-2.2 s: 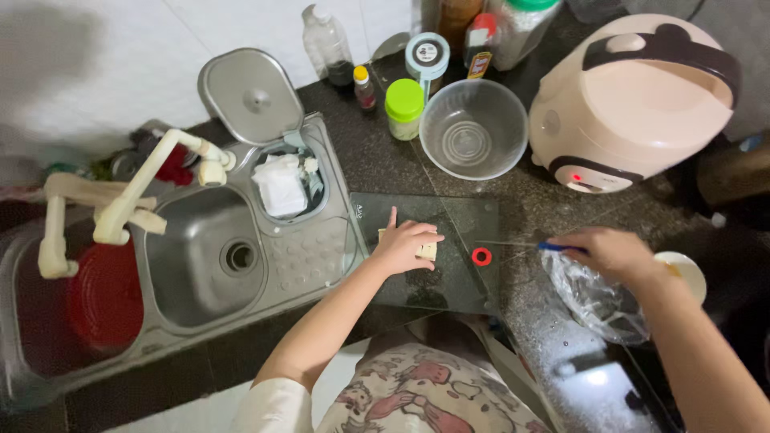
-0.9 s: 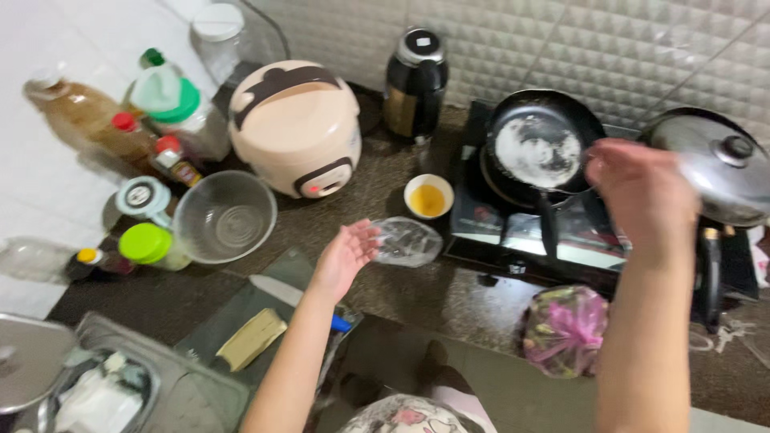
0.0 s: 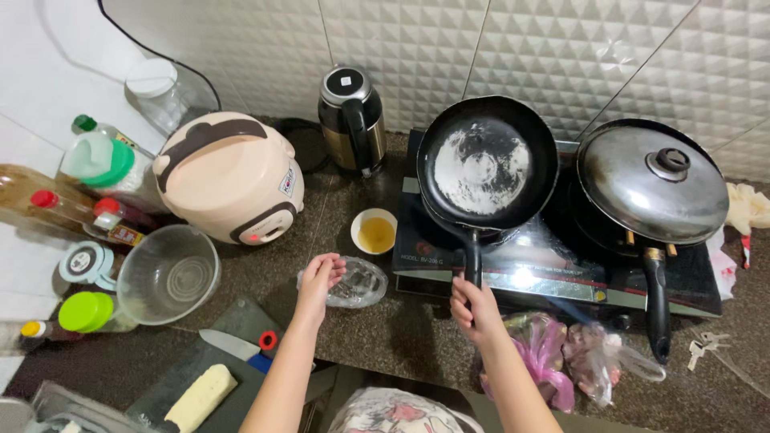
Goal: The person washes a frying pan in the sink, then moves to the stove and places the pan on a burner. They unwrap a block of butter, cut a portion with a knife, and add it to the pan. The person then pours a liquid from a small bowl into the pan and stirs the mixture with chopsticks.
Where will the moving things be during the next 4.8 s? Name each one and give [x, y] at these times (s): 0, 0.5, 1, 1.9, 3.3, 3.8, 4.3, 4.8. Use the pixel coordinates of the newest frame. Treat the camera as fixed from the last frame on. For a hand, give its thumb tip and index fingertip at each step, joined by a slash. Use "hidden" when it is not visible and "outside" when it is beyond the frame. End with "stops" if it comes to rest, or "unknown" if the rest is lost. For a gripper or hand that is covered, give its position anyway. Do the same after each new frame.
black frying pan with worn center: [487, 164] [525, 146] [513, 148] [486, 163] [455, 201] stops
left hand: [329, 258]/[338, 256] [324, 249]/[333, 247] [320, 252]/[328, 249] [314, 254]/[327, 257] [244, 393]/[262, 355] outside outside outside
right hand: [458, 279]/[465, 285] [458, 283]/[465, 286] [464, 270]/[471, 280] [481, 253]/[472, 263] [393, 346]/[396, 367] outside outside outside

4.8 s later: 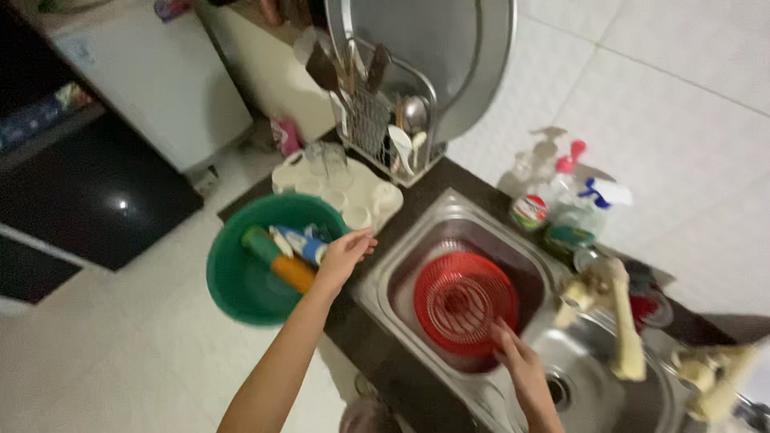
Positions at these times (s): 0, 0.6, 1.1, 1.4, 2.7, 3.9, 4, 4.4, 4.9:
pair of wooden chopsticks: hidden hidden [439, 69] [561, 276] outside hidden hidden hidden hidden
left hand: [364, 240]/[370, 232] [412, 117]/[407, 113] [445, 60]/[448, 55] [567, 234]/[574, 237] outside outside outside outside outside
right hand: [509, 336]/[498, 329] [505, 343]/[493, 347] [508, 356]/[497, 351] [553, 429]/[589, 402] unknown

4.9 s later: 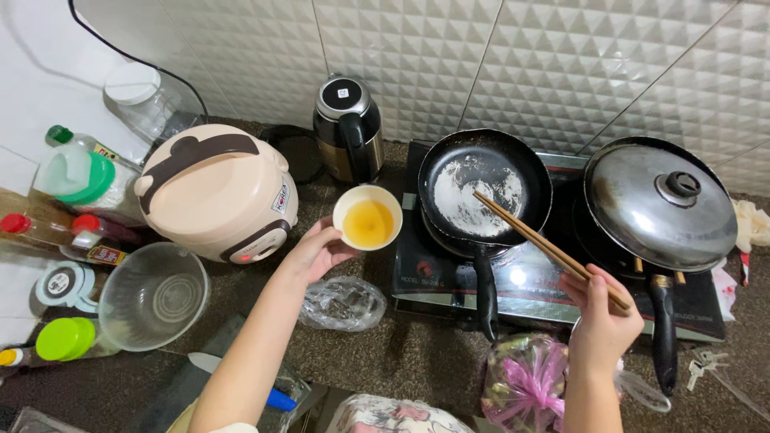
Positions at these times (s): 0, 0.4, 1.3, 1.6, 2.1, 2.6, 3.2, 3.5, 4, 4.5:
pair of wooden chopsticks: [552, 250] [559, 272] [581, 278] [584, 273] [576, 268] [573, 269] [546, 238] [523, 222] [515, 214] [509, 215]
small white bowl: [367, 218] [406, 193] [468, 147] [472, 144] [475, 144] [472, 144] [473, 144] [469, 145] [468, 149] [465, 153]
left hand: [341, 231]/[344, 215] [375, 202]/[374, 185] [445, 156]/[434, 132] [448, 156]/[437, 129] [452, 158]/[441, 125] [452, 158]/[442, 124] [452, 160]/[442, 124] [449, 162]/[440, 126] [444, 169]/[441, 129] [442, 175]/[441, 131]
right hand: [599, 275]/[591, 266] [606, 306]/[598, 296] [625, 321]/[615, 309] [628, 318]/[618, 305] [620, 309]/[609, 297] [616, 311]/[608, 299] [584, 274]/[576, 265] [553, 250]/[548, 243] [547, 239]/[541, 232] [538, 237]/[533, 231]

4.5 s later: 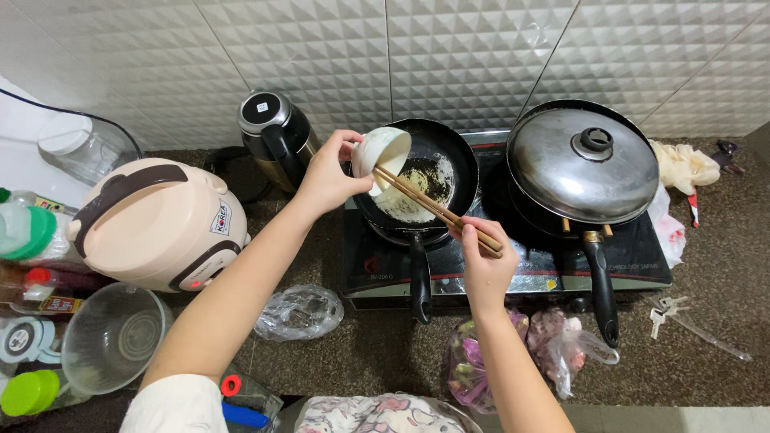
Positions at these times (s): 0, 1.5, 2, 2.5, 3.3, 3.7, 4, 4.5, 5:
pair of wooden chopsticks: [438, 209] [437, 211] [294, 321] outside outside outside outside outside outside
small white bowl: [381, 159] [356, 159] [221, 296] outside outside outside outside outside outside
left hand: [372, 182]/[362, 141] [336, 183]/[330, 168] [224, 337]/[197, 324] outside outside outside outside outside outside
right hand: [468, 226]/[463, 220] [467, 241]/[469, 230] [332, 326]/[327, 316] outside outside outside outside outside outside

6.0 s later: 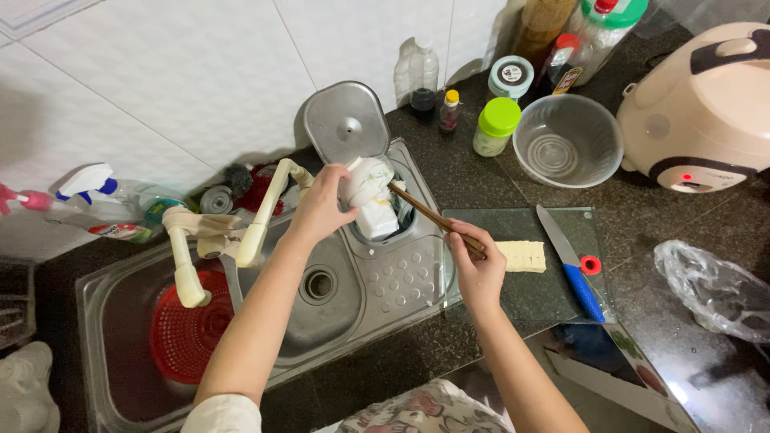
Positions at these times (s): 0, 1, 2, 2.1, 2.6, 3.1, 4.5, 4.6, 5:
pair of wooden chopsticks: [438, 219] [417, 207] [425, 217] [420, 221] [405, 230] [477, 230] outside outside outside
small white bowl: [367, 182] [353, 172] [362, 180] [363, 182] [349, 171] [352, 162] [657, 208] [653, 209] [647, 203]
left hand: [357, 212]/[345, 177] [338, 198]/[322, 169] [352, 211]/[340, 181] [353, 211]/[341, 182] [348, 201]/[328, 176] [338, 182]/[344, 179] [643, 206]/[634, 209] [637, 208]/[630, 210] [624, 204]/[623, 203]
right hand: [454, 235]/[453, 227] [446, 219]/[445, 214] [447, 227]/[447, 222] [439, 234]/[439, 228] [426, 246]/[424, 236] [508, 256]/[506, 249] outside outside outside

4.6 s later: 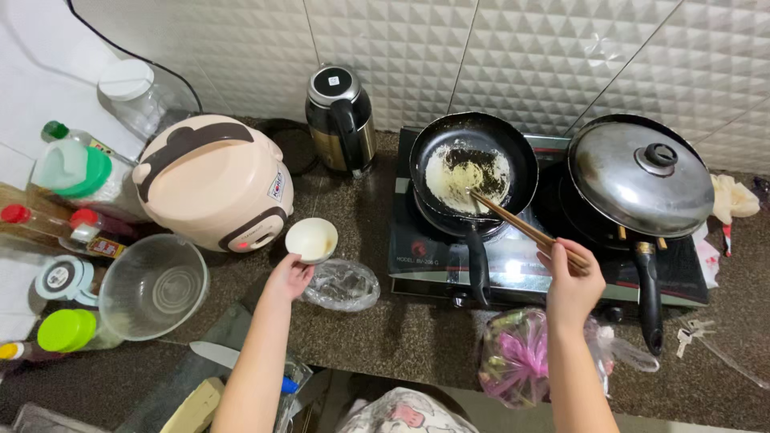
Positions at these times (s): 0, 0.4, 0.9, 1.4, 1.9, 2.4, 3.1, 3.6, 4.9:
black frying pan with worn center: [474, 167] [474, 167] [474, 167] [474, 167] [474, 167] [474, 167] [474, 167] [474, 167] [458, 176]
pair of wooden chopsticks: [529, 230] [531, 252] [532, 303] [560, 354] [620, 410] [621, 422] [630, 412] [612, 402] [594, 388]
black stove knob: [460, 297] [460, 297] [460, 297] [460, 297] [460, 297] [460, 297] [450, 300] [469, 337] hidden
left hand: [301, 251]/[304, 253] [289, 260]/[294, 255] [291, 315]/[292, 311] [253, 422]/[241, 409] outside [440, 309]/[453, 310] [437, 290]/[454, 289] [458, 412]/outside [470, 267]/[473, 282]
right hand: [559, 244]/[559, 240] [556, 281]/[559, 272] [560, 348]/[562, 340] [607, 419]/[598, 401] outside outside outside outside outside/[624, 425]

